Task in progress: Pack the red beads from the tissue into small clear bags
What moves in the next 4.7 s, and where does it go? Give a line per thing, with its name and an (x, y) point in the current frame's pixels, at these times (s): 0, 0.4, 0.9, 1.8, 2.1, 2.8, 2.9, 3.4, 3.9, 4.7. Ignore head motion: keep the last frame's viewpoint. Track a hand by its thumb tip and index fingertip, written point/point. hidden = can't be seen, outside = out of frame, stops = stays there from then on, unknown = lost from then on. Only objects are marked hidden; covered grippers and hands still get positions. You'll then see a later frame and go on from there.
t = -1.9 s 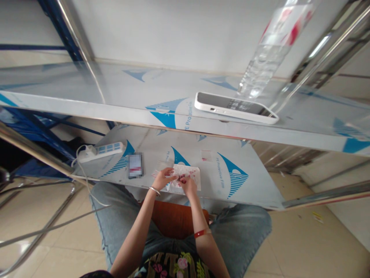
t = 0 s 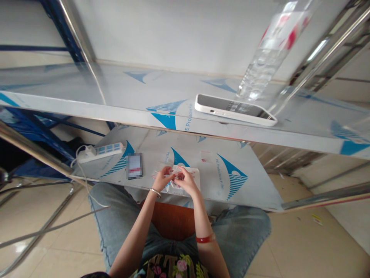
left hand: (176, 174)/(172, 170) (175, 172)/(172, 170) (173, 169)/(172, 172) (174, 170)/(171, 172) (175, 171)/(174, 172) (176, 173)/(175, 173) (176, 172)/(175, 173) (176, 172)/(176, 174) (177, 172)/(176, 174) (174, 178)/(175, 178)
right hand: (176, 179)/(177, 167) (180, 173)/(178, 172) (181, 171)/(180, 172) (183, 170)/(183, 171) (182, 171)/(182, 171) (181, 172)/(181, 173) (181, 172)/(180, 173) (180, 171)/(179, 173) (178, 172)/(177, 173) (178, 178)/(175, 178)

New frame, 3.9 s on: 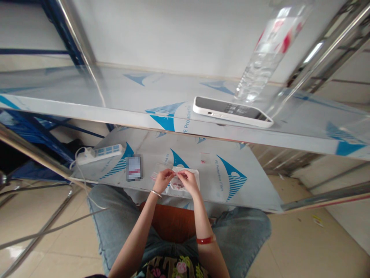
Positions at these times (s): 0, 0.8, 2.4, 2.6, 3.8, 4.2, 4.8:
small clear zip bag: (176, 179) (176, 182) (181, 181) (181, 180) (204, 159) stops
left hand: (176, 174)/(176, 176) (173, 180)/(174, 180) (177, 176)/(176, 182) (178, 175)/(174, 181) (188, 233)/(189, 211) (187, 235)/(189, 211) (188, 224)/(188, 214)

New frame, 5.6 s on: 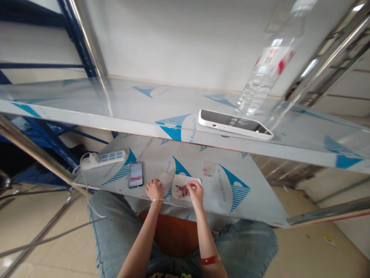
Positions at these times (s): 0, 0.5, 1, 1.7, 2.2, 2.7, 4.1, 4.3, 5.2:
small clear zip bag: (161, 181) (162, 183) (174, 185) (179, 186) stops
left hand: (160, 184)/(159, 181) (156, 185)/(156, 181) (172, 183)/(174, 181) (180, 185)/(182, 179) (180, 188)/(183, 182) (177, 185)/(183, 181) (178, 185)/(179, 188) (179, 184)/(179, 188) (181, 183)/(181, 186)
right hand: (189, 184)/(189, 184) (178, 188)/(177, 189) (176, 187)/(173, 183) (182, 185)/(180, 181) (184, 186)/(180, 181) (183, 184)/(181, 182) (181, 183)/(179, 183) (183, 184)/(180, 184) (184, 184)/(181, 179)

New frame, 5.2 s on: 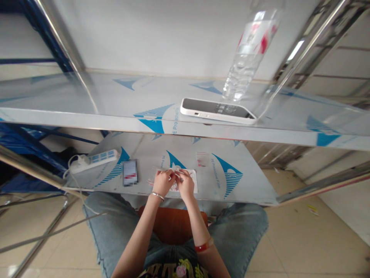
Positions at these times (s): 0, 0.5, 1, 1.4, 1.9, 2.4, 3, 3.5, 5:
left hand: (174, 176)/(174, 179) (169, 182)/(176, 167) (173, 181)/(172, 169) (175, 180)/(171, 169) (176, 181)/(173, 171) (176, 179)/(174, 170) (173, 179)/(170, 169) (173, 180)/(169, 169) (173, 180)/(170, 172)
right hand: (177, 176)/(175, 172) (173, 180)/(175, 170) (188, 173)/(188, 168) (192, 181)/(194, 178) (193, 173)/(193, 174) (176, 171)/(177, 171) (174, 186)/(174, 183) (176, 184)/(176, 183) (178, 185)/(177, 185)

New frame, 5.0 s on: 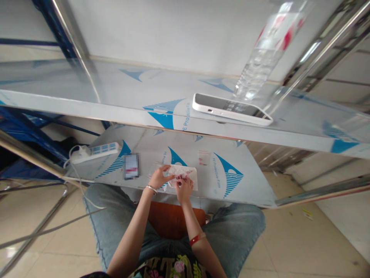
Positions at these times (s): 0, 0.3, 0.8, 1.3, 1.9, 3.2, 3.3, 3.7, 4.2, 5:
right hand: (178, 181)/(177, 181) (177, 183)/(177, 184) (176, 183)/(176, 184) (176, 173)/(177, 173) (176, 185)/(175, 184) (175, 175)/(175, 176) (178, 175)/(177, 175) (179, 185)/(179, 185) stops

